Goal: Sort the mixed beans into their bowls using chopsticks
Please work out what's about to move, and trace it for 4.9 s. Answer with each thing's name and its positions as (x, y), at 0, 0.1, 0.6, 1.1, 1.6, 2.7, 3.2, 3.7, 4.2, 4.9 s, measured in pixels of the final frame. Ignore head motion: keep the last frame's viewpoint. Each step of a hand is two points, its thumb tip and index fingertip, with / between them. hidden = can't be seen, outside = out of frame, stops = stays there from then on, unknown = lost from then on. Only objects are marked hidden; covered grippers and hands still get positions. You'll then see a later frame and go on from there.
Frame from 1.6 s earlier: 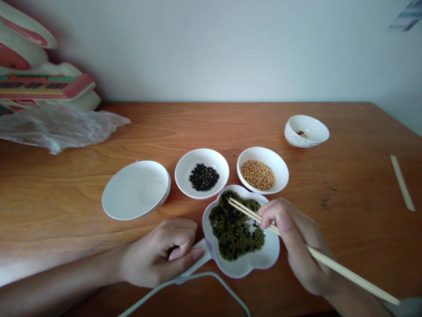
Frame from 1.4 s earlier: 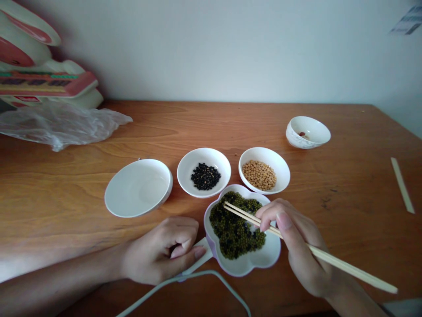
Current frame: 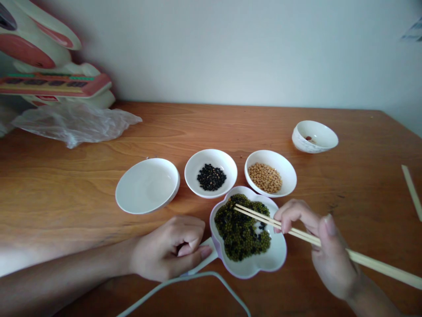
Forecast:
pair of wooden chopsticks: (320, 242) (316, 246) (311, 243) (320, 247) (311, 231) (307, 223) (308, 225) (319, 241) (312, 246) (339, 244)
yellow soybean: hidden hidden (234, 205) (234, 205) (234, 205) (234, 205) (234, 205) (234, 205) (230, 206) (247, 200)
right hand: (324, 219)/(286, 237) (323, 227)/(283, 241) (305, 223)/(275, 236) (327, 225)/(285, 238) (325, 204)/(277, 227) (327, 194)/(277, 222) (320, 196)/(276, 224) (332, 213)/(280, 235) (309, 221)/(272, 237) (397, 236)/(311, 241)

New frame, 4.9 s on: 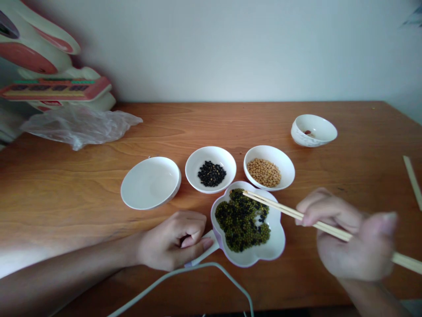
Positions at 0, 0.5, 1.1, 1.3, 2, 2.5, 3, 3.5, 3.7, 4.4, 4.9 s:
pair of wooden chopsticks: (332, 231) (362, 199) (328, 238) (313, 233) (309, 233) (309, 237) (308, 242) (317, 239) (313, 242) (314, 238) (306, 248)
yellow soybean: (245, 193) (284, 162) hidden hidden hidden hidden hidden hidden hidden hidden hidden
right hand: (386, 220)/(307, 230) outside/(363, 208) (346, 218)/(288, 230) (318, 211)/(274, 223) (302, 209)/(272, 224) (303, 213)/(269, 227) (301, 219)/(270, 231) (319, 219)/(275, 231) (304, 217)/(274, 232) (313, 212)/(273, 231) (290, 225)/(270, 237)

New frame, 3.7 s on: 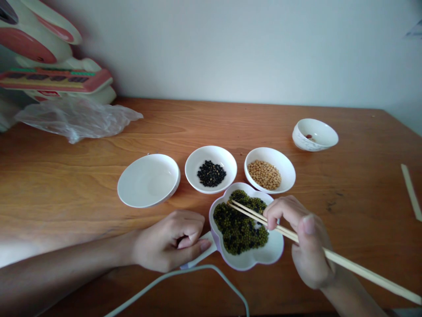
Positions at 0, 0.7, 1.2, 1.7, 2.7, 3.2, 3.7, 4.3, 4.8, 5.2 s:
pair of wooden chopsticks: (315, 248) (316, 244) (307, 254) (307, 247) (300, 243) (299, 245) (311, 248) (308, 245) (305, 235) (303, 233)
yellow soybean: (229, 203) (229, 203) (229, 203) (229, 203) (229, 203) (229, 203) (229, 203) (229, 203) (229, 203) (225, 213)
right hand: (307, 223)/(274, 236) (316, 217)/(273, 235) (292, 230)/(270, 240) (304, 225)/(268, 237) (298, 219)/(263, 237) (299, 223)/(265, 241) (307, 226)/(268, 238) (302, 219)/(269, 237) (308, 209)/(268, 234) (310, 207)/(270, 235)

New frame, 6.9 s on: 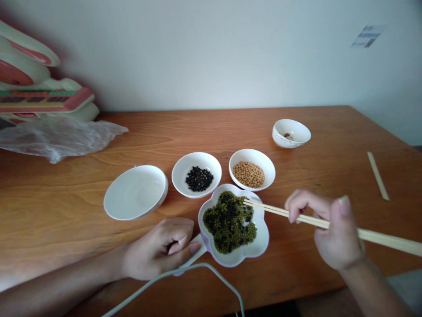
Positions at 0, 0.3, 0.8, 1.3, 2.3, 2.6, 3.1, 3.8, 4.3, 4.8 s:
pair of wooden chopsticks: (328, 225) (328, 228) (319, 224) (317, 228) (302, 230) (287, 236) (298, 232) (309, 232) (302, 233) (285, 239)
right hand: (342, 203)/(297, 226) (340, 209)/(295, 226) (304, 199)/(282, 223) (305, 204)/(281, 227) (287, 207)/(270, 224) (268, 212)/(258, 229) (291, 215)/(267, 229) (304, 212)/(275, 232) (279, 212)/(269, 233) (261, 219)/(254, 231)

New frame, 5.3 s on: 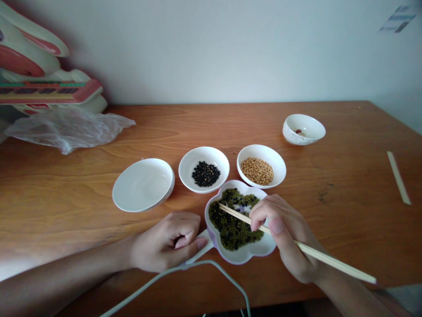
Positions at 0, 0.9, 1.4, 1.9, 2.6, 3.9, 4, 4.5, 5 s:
pair of wooden chopsticks: (294, 242) (300, 246) (295, 248) (294, 252) (304, 243) (302, 232) (301, 231) (295, 229) (293, 233)
right hand: (268, 220)/(257, 235) (277, 223)/(263, 237) (269, 225)/(259, 235) (266, 230)/(257, 240) (284, 219)/(265, 235) (300, 208)/(266, 226) (295, 207)/(265, 227) (292, 204)/(260, 224) (284, 210)/(259, 229)

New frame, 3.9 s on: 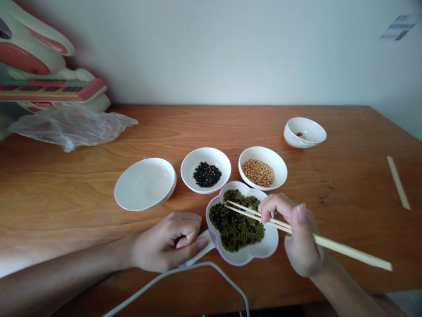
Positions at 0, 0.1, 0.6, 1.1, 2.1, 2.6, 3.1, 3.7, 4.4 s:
pair of wooden chopsticks: (303, 234) (302, 233) (297, 232) (295, 235) (299, 236) (298, 247) (297, 248) (296, 257) (300, 256)
right hand: (301, 210)/(268, 228) (297, 210)/(266, 228) (294, 206)/(261, 226) (286, 212)/(260, 230) (299, 213)/(263, 230) (287, 230)/(262, 236) (279, 227)/(260, 237) (272, 239)/(259, 242) (282, 236)/(260, 242)

